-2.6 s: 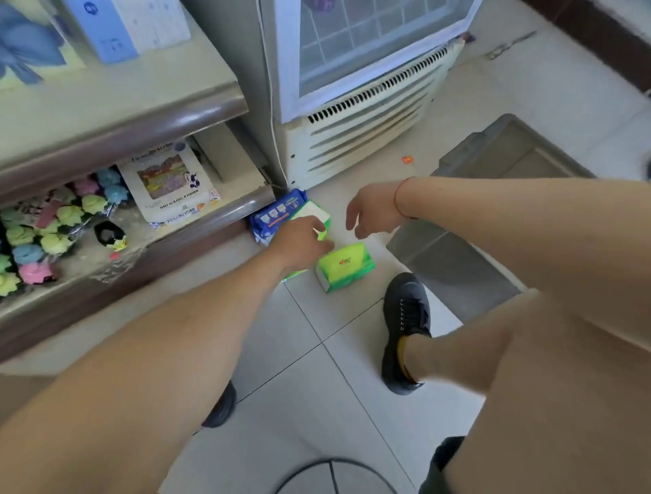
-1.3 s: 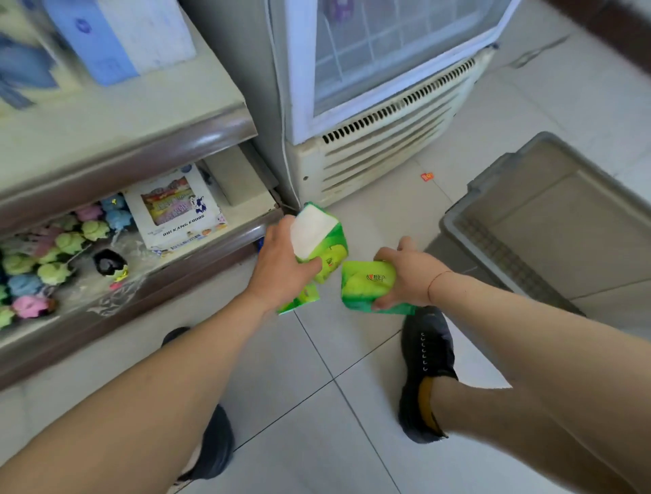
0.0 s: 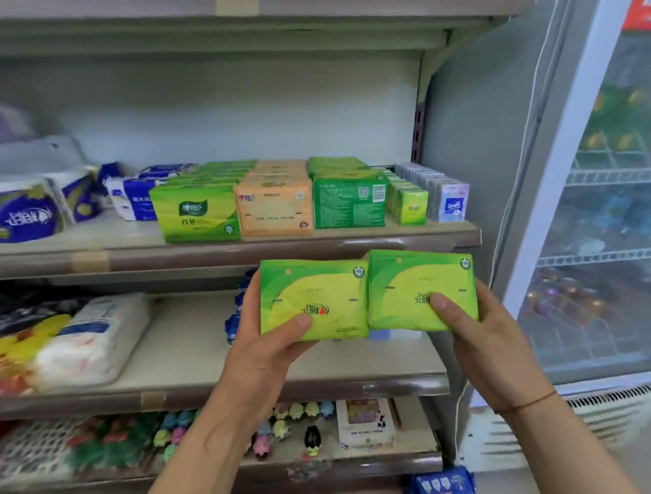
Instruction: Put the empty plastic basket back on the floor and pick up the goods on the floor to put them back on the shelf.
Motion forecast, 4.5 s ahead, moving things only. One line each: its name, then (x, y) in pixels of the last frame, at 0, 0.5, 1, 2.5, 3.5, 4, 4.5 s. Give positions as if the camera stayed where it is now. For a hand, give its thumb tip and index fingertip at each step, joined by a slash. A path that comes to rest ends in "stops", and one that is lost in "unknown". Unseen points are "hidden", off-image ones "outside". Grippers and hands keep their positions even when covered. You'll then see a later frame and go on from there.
large green tissue pack: (313, 298) (273, 265) (321, 181) (327, 131) (364, 101) (364, 101) hidden
large green tissue pack: (422, 290) (404, 258) (428, 226) (397, 168) (415, 180) (396, 178) (334, 133)
left hand: (307, 326)/(279, 274) (281, 302)/(262, 264) (302, 163)/(297, 141) (313, 128)/(312, 112) (398, 161)/(367, 155) (364, 172)/(358, 153) (318, 132)/(314, 124)
right hand: (435, 300)/(435, 272) (415, 277)/(431, 226) (442, 238)/(439, 219) (409, 179)/(411, 163) (443, 193)/(436, 177) (451, 215)/(451, 184) (450, 204)/(419, 208)

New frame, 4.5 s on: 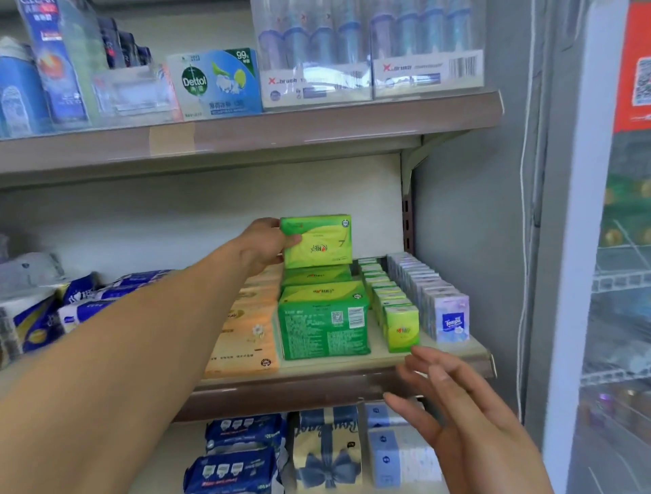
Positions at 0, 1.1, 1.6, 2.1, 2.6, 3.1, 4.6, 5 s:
small green pocket tissue pack: hidden hidden outside outside outside outside outside (417, 354)
small green pocket tissue pack: hidden hidden outside outside outside outside outside (528, 442)
left hand: (300, 242)/(296, 232) (256, 258)/(261, 262) outside outside outside outside outside (410, 337)/(413, 299)
right hand: (439, 401)/(410, 359) (415, 413)/(391, 391) outside outside outside outside outside (507, 426)/(517, 374)

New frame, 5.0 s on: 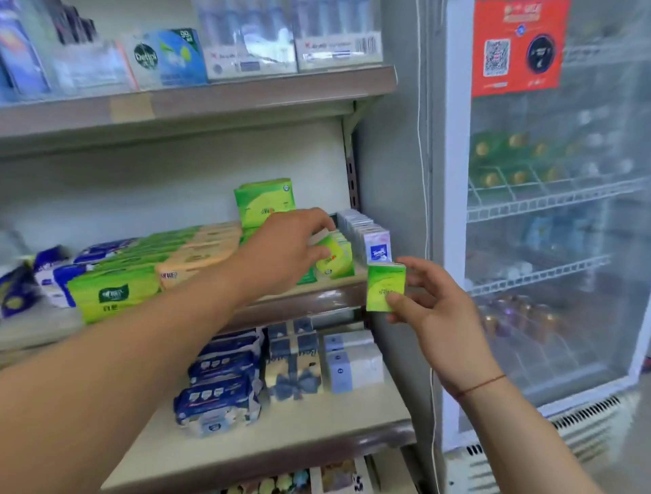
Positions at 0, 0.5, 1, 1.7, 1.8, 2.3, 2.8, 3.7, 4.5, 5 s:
small green pocket tissue pack: (330, 254) (344, 259) (347, 265) (343, 260) (343, 260) hidden hidden hidden hidden hidden
small green pocket tissue pack: (386, 287) (394, 265) (388, 277) (378, 273) (382, 272) (381, 282) (343, 254) stops
left hand: (331, 251)/(334, 227) (345, 252)/(344, 237) (346, 266)/(343, 243) (342, 259)/(337, 238) (342, 259)/(338, 237) (390, 268)/(377, 263) (343, 245)/(335, 234) (345, 253)/(336, 239) (363, 351)/(359, 341) outside
right hand: (391, 298)/(396, 265) (399, 273)/(403, 244) (392, 284)/(395, 254) (384, 282)/(389, 253) (387, 280)/(392, 254) (388, 288)/(390, 271) (404, 291)/(402, 275) (403, 291)/(400, 281) (412, 385)/(406, 374) outside

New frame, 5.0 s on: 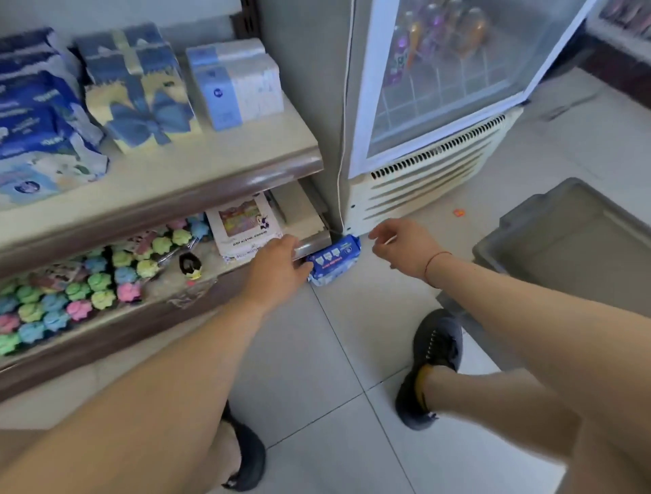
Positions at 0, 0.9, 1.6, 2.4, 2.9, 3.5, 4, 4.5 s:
blue wet wipes pack: (334, 260) (335, 253) (336, 256) outside outside outside outside outside
left hand: (310, 264)/(300, 249) (337, 277)/(320, 269) (331, 282)/(317, 262) outside/(27, 214) outside outside outside outside
right hand: (376, 246)/(371, 238) (348, 257)/(355, 249) (371, 258)/(364, 236) (105, 170)/(151, 121) (42, 226)/(49, 164) (30, 197)/(43, 147) (57, 198)/(65, 149) (17, 193)/(48, 144)

